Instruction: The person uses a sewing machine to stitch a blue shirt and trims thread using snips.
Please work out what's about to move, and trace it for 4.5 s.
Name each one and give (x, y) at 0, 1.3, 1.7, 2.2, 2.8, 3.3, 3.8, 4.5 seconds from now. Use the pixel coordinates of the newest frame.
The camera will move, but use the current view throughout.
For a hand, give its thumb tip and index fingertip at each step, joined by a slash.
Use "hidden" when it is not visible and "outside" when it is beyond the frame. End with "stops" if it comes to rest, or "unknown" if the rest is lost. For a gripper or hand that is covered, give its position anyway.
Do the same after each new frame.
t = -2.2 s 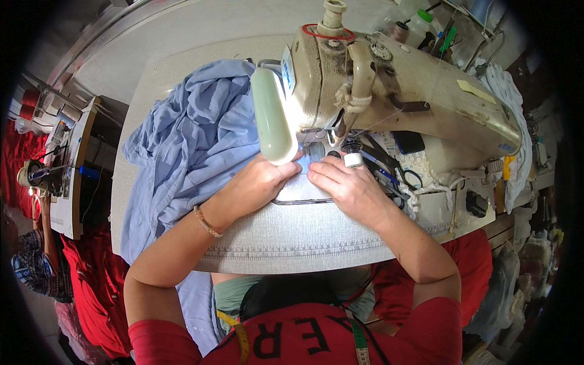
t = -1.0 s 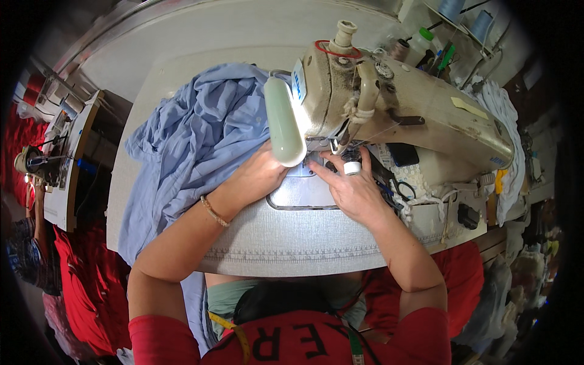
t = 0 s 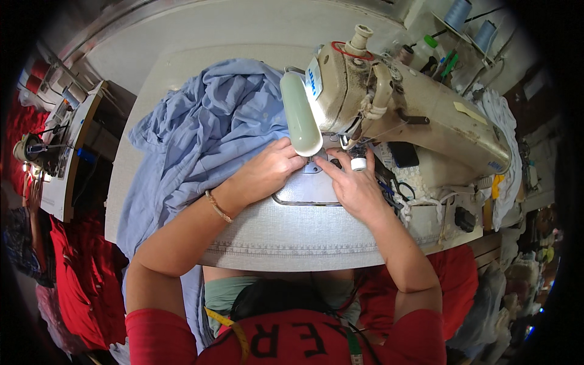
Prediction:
light blue shirt: (205, 137) (206, 139) (205, 139) (205, 138) (205, 139) (210, 135) (202, 140) (181, 158)
black thread snips with blue and white handle: (388, 192) (388, 192) (388, 192) (388, 192) (388, 192) (388, 192) (388, 192) (372, 185)
left hand: (294, 169)/(307, 162) (294, 160)/(305, 156) (293, 160)/(304, 156) (294, 164)/(303, 159) (294, 164)/(302, 159) (303, 163)/(307, 158) (296, 163)/(298, 135) (254, 196)/(256, 171)
right hand: (338, 177)/(319, 160) (442, 196)/(456, 182) (438, 198)/(448, 185) (440, 197)/(451, 183) (439, 199)/(450, 184) (518, 147)/(520, 145) (504, 160)/(497, 151) (383, 191)/(378, 172)

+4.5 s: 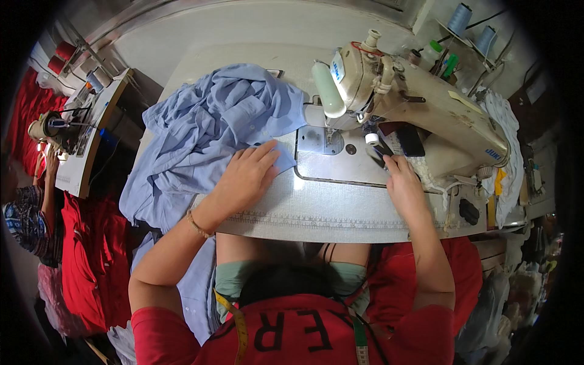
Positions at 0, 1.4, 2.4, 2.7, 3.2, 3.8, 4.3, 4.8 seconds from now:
black thread snips with blue and white handle: (381, 161) (311, 160) (304, 171) (313, 169) (320, 166) (315, 170) (331, 175) (333, 176)
left hand: (276, 173)/(279, 152) (294, 165)/(293, 160) (306, 150)/(299, 154) (304, 152)/(298, 155) (305, 149)/(300, 152) (309, 155)/(306, 155) (300, 145)/(299, 145) (294, 171)/(297, 157)
right hand: (392, 178)/(387, 161) (316, 168)/(322, 160) (304, 176)/(313, 164) (315, 174)/(325, 167) (312, 169)/(325, 168) (314, 171)/(323, 172) (329, 176)/(336, 172) (332, 180)/(336, 170)

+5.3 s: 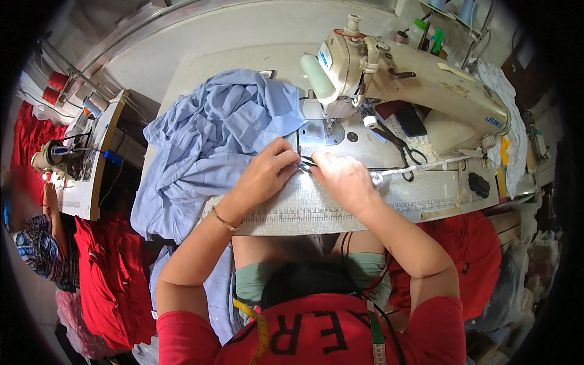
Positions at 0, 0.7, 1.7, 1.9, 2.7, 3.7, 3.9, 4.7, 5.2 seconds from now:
light blue shirt: (215, 141) (210, 149) (212, 159) (214, 158) (217, 161) (215, 162) (214, 162) (220, 159) (225, 162)
black thread snips with blue and white handle: (310, 163) (333, 170) (322, 204) (307, 208) (325, 209) (302, 216) (302, 215) (351, 206) (347, 205)
left hand: (294, 170)/(296, 160) (287, 169)/(288, 164) (288, 201)/(283, 178) (291, 202)/(288, 181) (295, 207)/(295, 203) (288, 207)/(290, 212) (287, 209)/(289, 211) (296, 194)/(308, 187) (307, 206)/(311, 196)
right hand: (316, 169)/(320, 164) (316, 179)/(319, 158) (311, 201)/(314, 190) (299, 208)/(304, 196) (308, 212)/(316, 199) (303, 217)/(314, 214) (304, 216)/(315, 213) (345, 210)/(346, 194) (322, 208)/(324, 196)

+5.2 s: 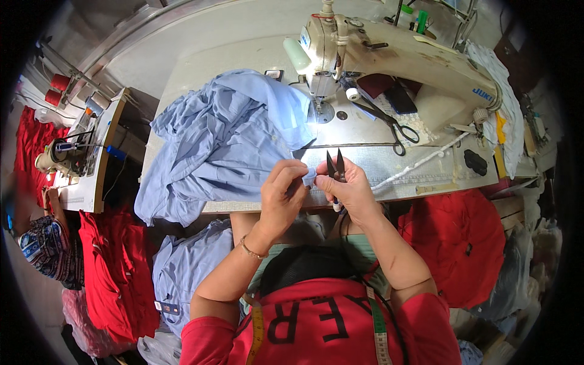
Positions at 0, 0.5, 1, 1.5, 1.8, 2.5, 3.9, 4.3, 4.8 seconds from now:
light blue shirt: (223, 141) (223, 145) (224, 144) (222, 146) (221, 146) (221, 146) (230, 191) (233, 202) (230, 206)
black thread snips with blue and white handle: (337, 172) (339, 168) (337, 188) (330, 183) (330, 185) (324, 183) (388, 153) stops
left hand: (302, 182)/(305, 170) (303, 184)/(309, 177) (313, 168)/(315, 161) (315, 169)/(317, 160) (317, 170)/(319, 162) (318, 171)/(320, 163) (231, 212)/(228, 209) (220, 176)/(214, 163) (212, 178)/(210, 175)
right hand: (316, 181)/(318, 171) (332, 176)/(327, 165) (334, 194)/(332, 191) (329, 189)/(329, 189) (326, 190)/(327, 188) (329, 184)/(330, 192) (320, 205)/(315, 196) (323, 212)/(318, 200) (320, 214)/(318, 203)

